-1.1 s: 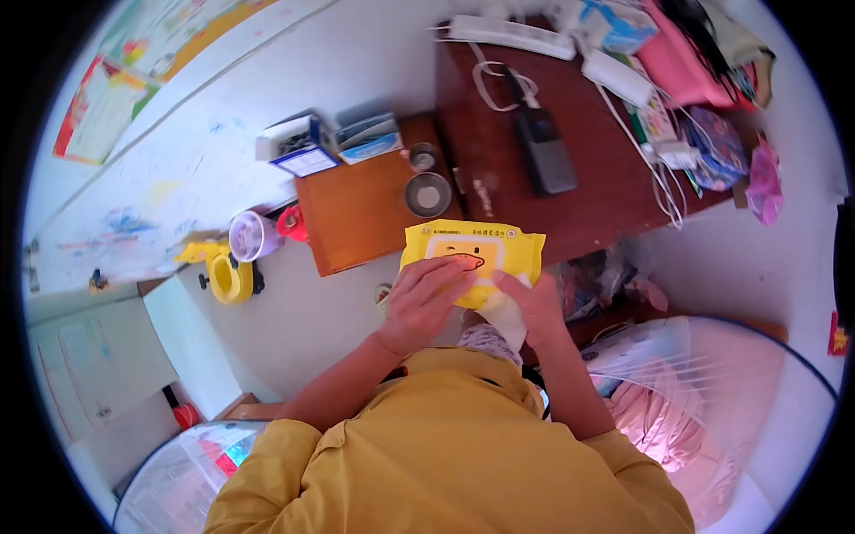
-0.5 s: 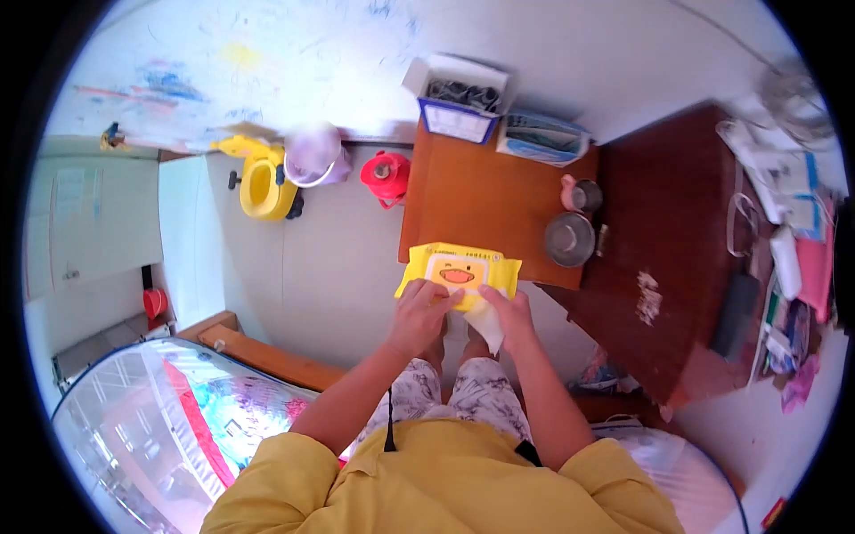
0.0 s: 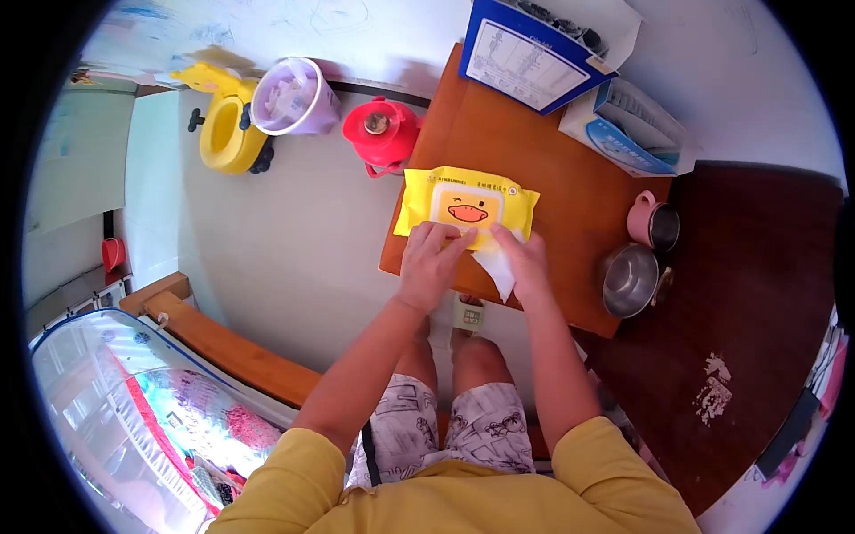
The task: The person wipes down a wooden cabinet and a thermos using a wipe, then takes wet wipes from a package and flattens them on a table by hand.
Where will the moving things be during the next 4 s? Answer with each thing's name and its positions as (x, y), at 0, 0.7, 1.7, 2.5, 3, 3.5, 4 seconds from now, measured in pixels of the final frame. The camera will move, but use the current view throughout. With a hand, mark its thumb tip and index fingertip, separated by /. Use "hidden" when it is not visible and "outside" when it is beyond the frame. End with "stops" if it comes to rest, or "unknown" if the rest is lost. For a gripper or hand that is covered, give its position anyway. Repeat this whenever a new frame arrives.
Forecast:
white wet wipe: (497, 270) (524, 284) (746, 501) (744, 490) (747, 486) (739, 489) (740, 491)
left hand: (451, 252)/(473, 230) (496, 283)/(488, 261) (742, 499)/(758, 484) outside/(739, 520) outside/(738, 507) outside/(728, 511) outside/(721, 516)
right hand: (493, 227)/(493, 222) (529, 278)/(534, 274) (734, 511)/(746, 502) (714, 487)/(745, 468) (729, 486)/(757, 470) (721, 493)/(753, 472) (715, 506)/(749, 480)

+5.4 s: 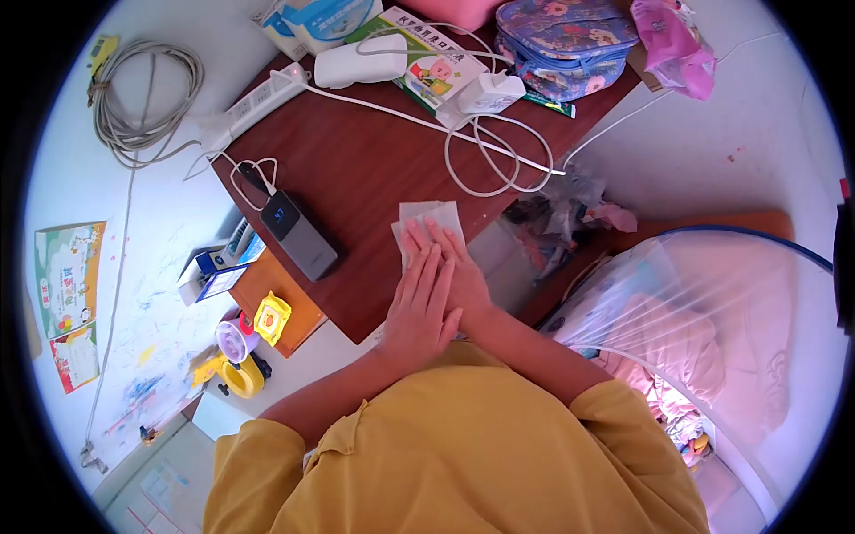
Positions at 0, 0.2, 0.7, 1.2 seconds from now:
white wet wipe: (429, 230) (461, 190) (459, 205) (467, 190)
left hand: (457, 310)/(449, 261) (483, 266)/(482, 214) (481, 282)/(484, 229) (491, 267)/(489, 211)
right hand: (414, 279)/(407, 234) (441, 236)/(440, 188) unknown

